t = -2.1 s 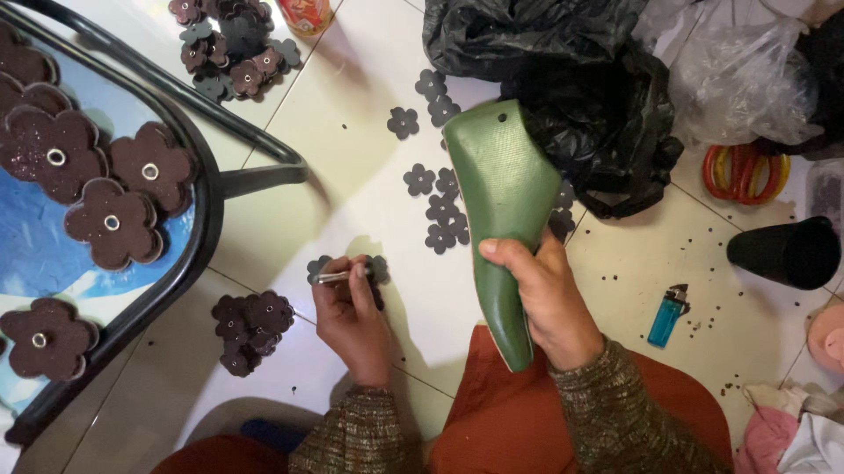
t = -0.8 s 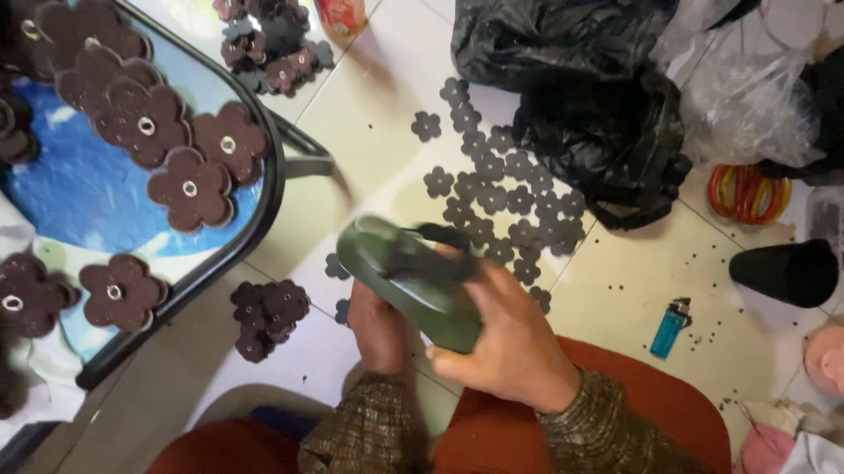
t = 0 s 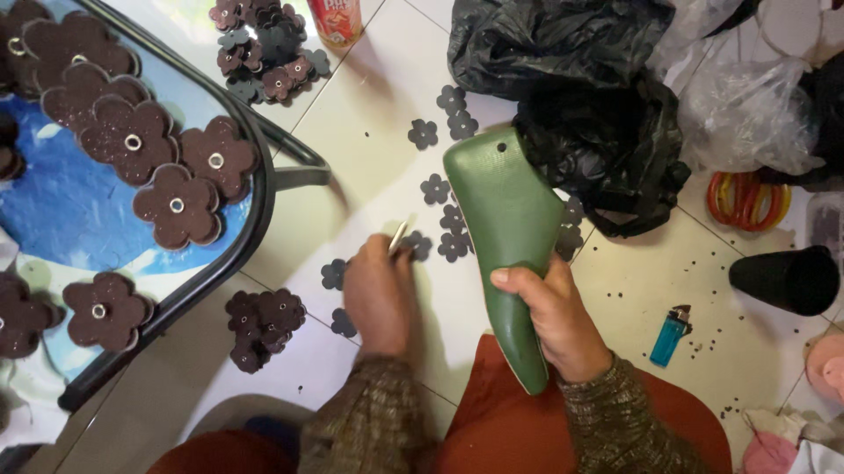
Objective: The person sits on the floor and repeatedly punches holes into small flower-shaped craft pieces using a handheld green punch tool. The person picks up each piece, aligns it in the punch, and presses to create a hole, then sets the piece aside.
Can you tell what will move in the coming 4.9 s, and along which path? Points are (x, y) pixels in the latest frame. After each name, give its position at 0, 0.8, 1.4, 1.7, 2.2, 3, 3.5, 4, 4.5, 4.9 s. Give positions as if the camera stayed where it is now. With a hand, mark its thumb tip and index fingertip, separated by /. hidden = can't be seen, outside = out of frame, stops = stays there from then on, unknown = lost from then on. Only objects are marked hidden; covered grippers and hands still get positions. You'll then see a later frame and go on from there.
green shoe last: (508, 237) (522, 239) (498, 252) (491, 255) (485, 259) (478, 340) (400, 292) (489, 260) (466, 266) (430, 282)
metal hole punch rod: (397, 238) (357, 248) (339, 252) (339, 252) (341, 258) (372, 281) (339, 306) (307, 331) (340, 291) (332, 294)
small dark flower cutout: (415, 245) (410, 265) (410, 265) (410, 265) (410, 265) (410, 265) (410, 265) (410, 265) (410, 265) hidden
small dark flower cutout: (335, 274) (386, 250) (382, 258) (381, 261) (378, 266) hidden hidden (378, 254) stops
small dark flower cutout: hidden hidden hidden hidden hidden hidden hidden (357, 327) (365, 277) (366, 271)
left hand: (405, 252)/(395, 254) (380, 260)/(362, 262) (352, 255)/(337, 239) (355, 253)/(337, 239) (357, 260)/(342, 250) (379, 271)/(375, 261) (386, 272)/(383, 249) (329, 323)/(311, 318) (357, 292)/(345, 283) (348, 289)/(335, 279)
right hand: (505, 270)/(496, 247) (516, 253)/(492, 254) (494, 265)/(477, 269) (488, 270)/(473, 270) (481, 278)/(469, 273) (423, 375)/(439, 314) (417, 362)/(445, 273) (484, 286)/(476, 270) (462, 297)/(461, 266) (442, 333)/(462, 255)

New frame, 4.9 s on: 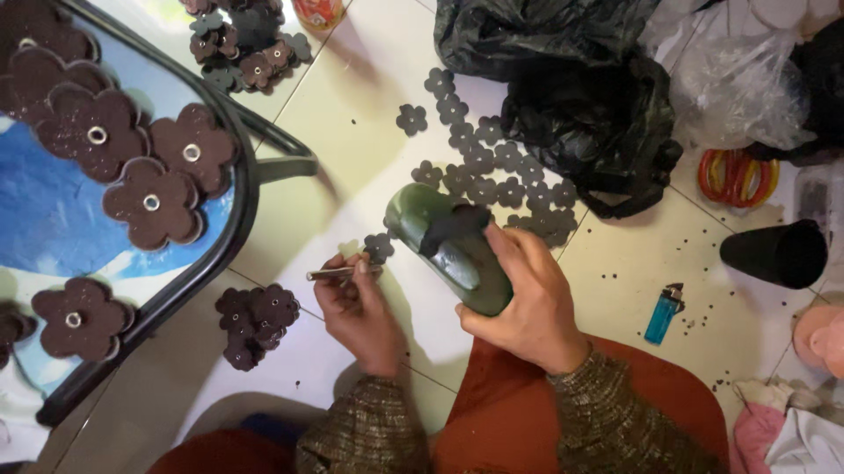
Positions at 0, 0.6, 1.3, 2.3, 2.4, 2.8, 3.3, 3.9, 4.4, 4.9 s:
green shoe last: (451, 250) (466, 252) (467, 248) (414, 271) (418, 271) (411, 271) (447, 253) (445, 252) (443, 257) (442, 259)
metal hole punch rod: (343, 273) (334, 254) (335, 249) hidden hidden hidden (298, 335) (312, 288) (324, 279) (326, 281)
small dark flower cutout: (340, 321) (340, 321) (340, 321) (340, 321) (340, 321) (340, 321) (343, 313) (363, 269) stops
left hand: (360, 266)/(345, 258) (353, 250)/(335, 242) (352, 243)/(333, 233) (382, 251)/(383, 237) (385, 253)/(384, 238) (373, 246)/(384, 242) (316, 315)/(308, 312) (331, 280)/(313, 273) (344, 270)/(327, 266) (346, 272)/(326, 267)
right hand: (466, 305)/(485, 218) (469, 298)/(472, 234) (466, 295)/(475, 223) (444, 345)/(445, 253) (442, 343)/(452, 243) (439, 338)/(447, 248) (450, 305)/(476, 219) (450, 305)/(478, 215) (449, 310)/(479, 220) (449, 312)/(479, 224)

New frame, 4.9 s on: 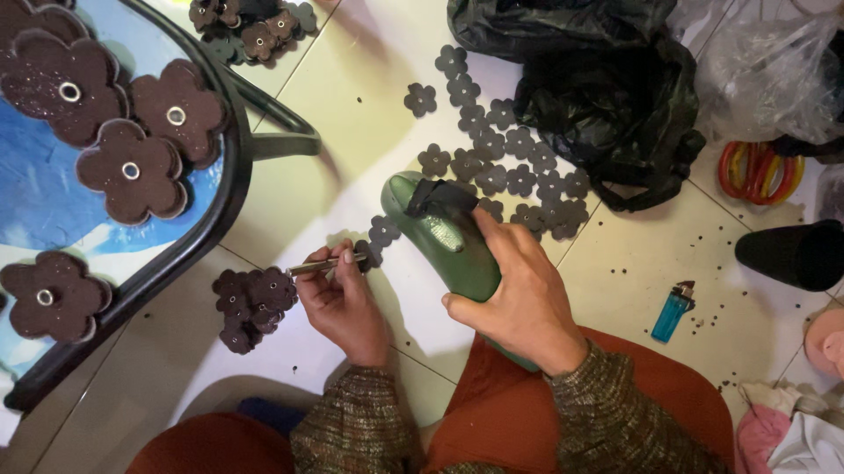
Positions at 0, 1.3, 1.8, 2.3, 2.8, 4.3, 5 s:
green shoe last: (446, 246) (474, 330) (397, 279) (418, 264) (429, 268) (488, 191) (467, 240)
metal hole punch rod: (326, 265) (365, 271) (348, 268) (331, 266) (315, 280) (352, 252) (346, 250)
left hand: (346, 256)/(326, 250) (377, 260)/(370, 247) (376, 260)/(371, 246) (358, 262)/(350, 251) (332, 284)/(321, 275) (390, 252)/(348, 262) (360, 259)/(339, 251)
right hand: (452, 301)/(486, 210) (448, 365)/(431, 288) (423, 358)/(423, 240) (439, 335)/(448, 236) (458, 326)/(443, 234) (474, 251)/(520, 183) (474, 298)/(492, 219)

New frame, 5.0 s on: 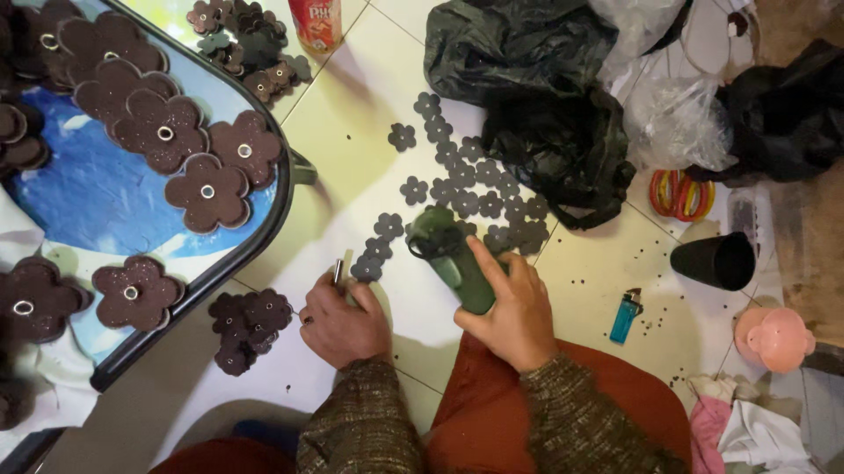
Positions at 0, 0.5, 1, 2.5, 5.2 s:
green shoe last: (452, 259) (468, 238) (485, 241) (400, 384) (400, 384)
metal hole punch rod: (338, 273) (335, 275) (333, 273) (294, 334) hidden
left hand: (352, 281)/(331, 274) (357, 270)/(327, 276) (338, 276)/(325, 270) (300, 334)/(309, 338) (416, 289)/(399, 288)
right hand: (463, 313)/(477, 238) (469, 288)/(491, 218) (480, 296)/(504, 219) (330, 253)/(317, 205) unknown

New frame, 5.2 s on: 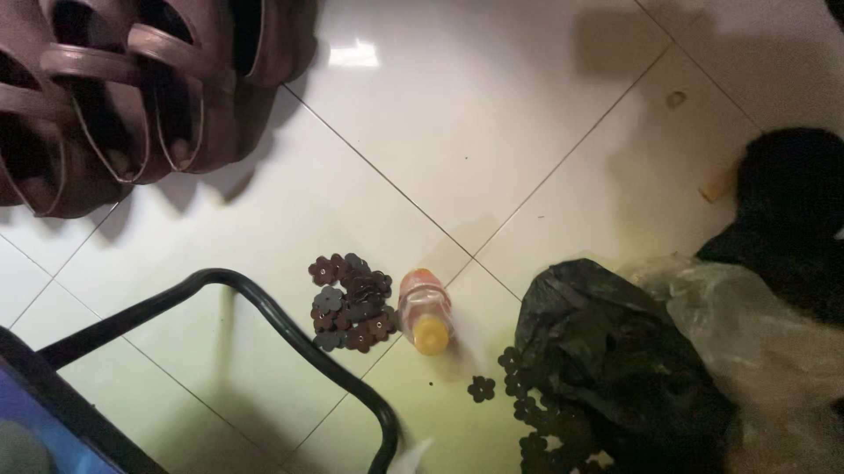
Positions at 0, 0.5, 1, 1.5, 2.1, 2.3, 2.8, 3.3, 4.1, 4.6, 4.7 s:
metal hole punch rod: hidden outside hidden hidden hidden hidden outside (403, 467) (391, 456) (371, 452) (373, 452)
left hand: (474, 473)/(459, 471) outside outside outside outside outside outside outside outside/(407, 469) (400, 457)/(393, 455) (402, 465)/(395, 458)

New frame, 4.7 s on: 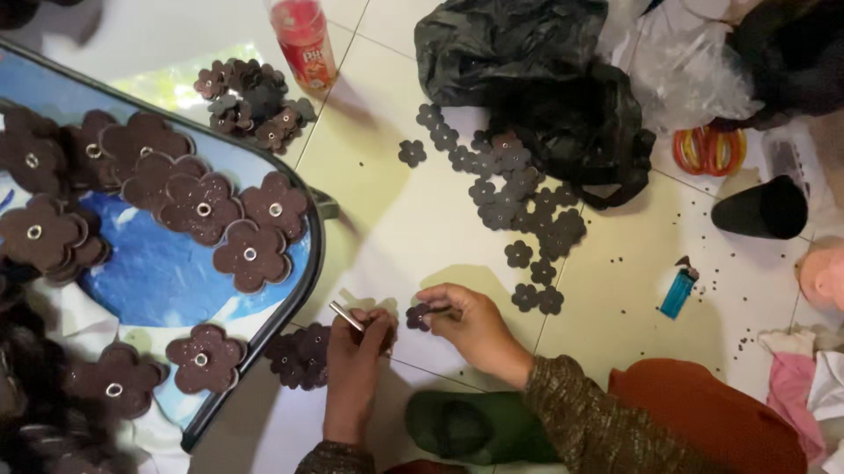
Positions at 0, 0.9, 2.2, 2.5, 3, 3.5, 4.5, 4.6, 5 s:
metal hole punch rod: (348, 317) (320, 312) (300, 327) (308, 318) (336, 309) (347, 306) (337, 307) (348, 306) hidden
small dark flower cutout: hidden hidden (472, 261) (472, 264) (447, 236) stops
small dark flower cutout: hidden hidden hidden hidden (476, 302) (472, 309) (463, 323) (463, 323) hidden
small brown and black flower cutout: hidden hidden hidden (358, 310) (381, 297) (395, 303) (471, 265) (465, 271) (466, 270)
left hand: (381, 317)/(374, 319) (346, 304)/(346, 312) (335, 342)/(312, 346) (352, 318)/(330, 325) (371, 305)/(354, 317) (382, 310)/(364, 314) (362, 314)/(353, 317) (372, 321)/(361, 321) (347, 359)/(312, 345)
right hand: (427, 320)/(420, 300) (434, 275)/(432, 263) (473, 268)/(470, 249) (478, 274)/(470, 248) (480, 303)/(480, 294) (408, 318)/(407, 289) (468, 268)/(467, 243) (456, 277)/(456, 253) (404, 345)/(397, 314)

